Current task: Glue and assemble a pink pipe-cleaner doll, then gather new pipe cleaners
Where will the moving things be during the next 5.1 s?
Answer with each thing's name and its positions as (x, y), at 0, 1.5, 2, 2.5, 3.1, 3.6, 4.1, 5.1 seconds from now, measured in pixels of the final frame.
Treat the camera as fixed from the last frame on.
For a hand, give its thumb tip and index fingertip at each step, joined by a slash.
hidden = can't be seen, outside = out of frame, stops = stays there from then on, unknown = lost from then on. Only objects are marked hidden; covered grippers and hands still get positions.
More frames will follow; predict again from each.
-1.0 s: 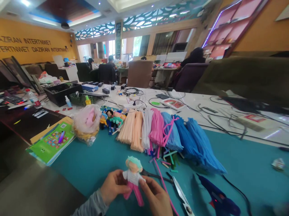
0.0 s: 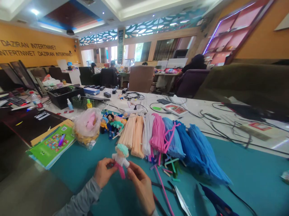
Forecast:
pipe-cleaner doll with mint hair and pink trousers: (121, 160) (111, 128) stops
left hand: (116, 166)/(116, 164) (109, 131)/(108, 130) (105, 138)/(107, 133) (104, 144)/(108, 140) (99, 158)/(103, 150) (95, 164)/(96, 157) (97, 166)/(101, 158) (98, 137)/(97, 129)

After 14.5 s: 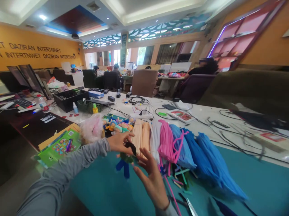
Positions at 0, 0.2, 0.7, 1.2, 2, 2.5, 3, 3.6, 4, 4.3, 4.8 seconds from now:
pipe-cleaner doll with black hair and blue trousers: (126, 157) (128, 166) (126, 167) (126, 167) (113, 120) (104, 114) (105, 117) (104, 118) (104, 118) (105, 119) (105, 116)
left hand: (132, 155)/(135, 138) (134, 163)/(136, 141) (104, 133)/(105, 124) (98, 131)/(97, 128) (83, 133)/(83, 131) (85, 135)/(85, 131) (87, 134)/(86, 131) (87, 132)/(86, 132) (87, 132)/(86, 131) (91, 132)/(91, 131) (94, 134)/(96, 131)
right hand: (135, 165)/(141, 149) (128, 161)/(129, 146) (128, 162)/(129, 153) (129, 161)/(128, 153) (116, 116)/(117, 111) (104, 109)/(106, 107) (105, 115)/(107, 113) (104, 116)/(106, 113) (104, 117)/(107, 114) (104, 117)/(107, 114) (111, 125)/(109, 120)

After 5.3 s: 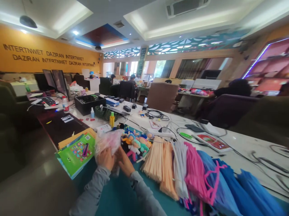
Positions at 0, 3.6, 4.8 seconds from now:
left hand: (111, 155)/(110, 149) outside outside

